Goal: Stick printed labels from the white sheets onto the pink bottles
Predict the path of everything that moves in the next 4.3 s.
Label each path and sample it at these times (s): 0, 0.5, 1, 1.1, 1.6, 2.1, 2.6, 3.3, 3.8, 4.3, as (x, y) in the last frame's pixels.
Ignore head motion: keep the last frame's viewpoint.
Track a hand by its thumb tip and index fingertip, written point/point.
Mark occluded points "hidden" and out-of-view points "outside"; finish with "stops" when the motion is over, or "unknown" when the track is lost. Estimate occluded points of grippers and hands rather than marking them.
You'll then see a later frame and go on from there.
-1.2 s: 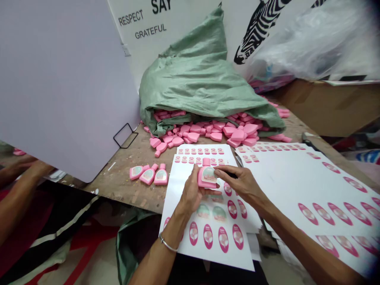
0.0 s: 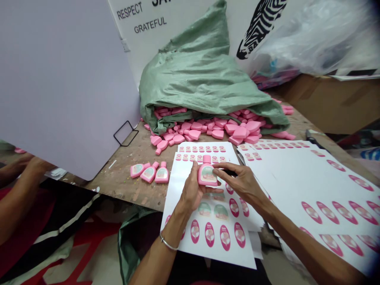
pink bottle: (207, 173) (205, 172) (189, 191) (171, 195) (143, 187) stops
pink bottle: (156, 140) (156, 140) (156, 140) (156, 140) (153, 139) (189, 164) (190, 176) (196, 199) (207, 183) (209, 183)
black tweezers: (229, 171) (220, 168) (200, 163) (192, 161) (193, 156) (193, 152) (190, 162) (203, 179) (231, 174) (230, 179)
green printed label: (208, 173) (206, 171) (191, 191) (172, 195) (143, 187) stops
green printed label: hidden hidden (212, 187) (212, 187) (212, 187) (212, 187) (212, 187) (212, 187) (212, 187) (221, 180)
left hand: (197, 161)/(213, 165) (214, 175)/(211, 168) (199, 196)/(199, 185) (174, 188)/(179, 188) (139, 180)/(143, 183) (134, 187)/(132, 184) (148, 191)/(146, 181) (201, 192)/(206, 187) (211, 174)/(212, 177) (213, 175)/(214, 177)
right hand: (215, 171)/(213, 167) (217, 166)/(220, 159) (188, 175)/(192, 157) (183, 171)/(185, 157) (155, 150)/(152, 151) (183, 155)/(191, 157) (181, 166)/(193, 168) (191, 176)/(200, 179) (226, 173)/(227, 174) (226, 177)/(226, 179)

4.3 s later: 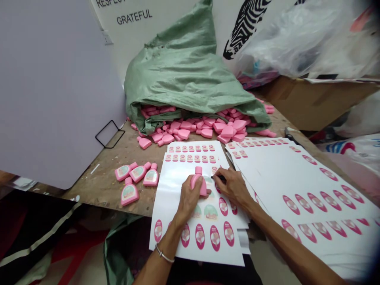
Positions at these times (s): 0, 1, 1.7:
green printed label: (210, 181) (203, 190) (198, 190)
left hand: (203, 175)/(203, 178) (187, 174)/(205, 179) (185, 172)/(205, 177)
right hand: (215, 176)/(215, 178) (210, 180)/(206, 176) (207, 180)/(204, 178)

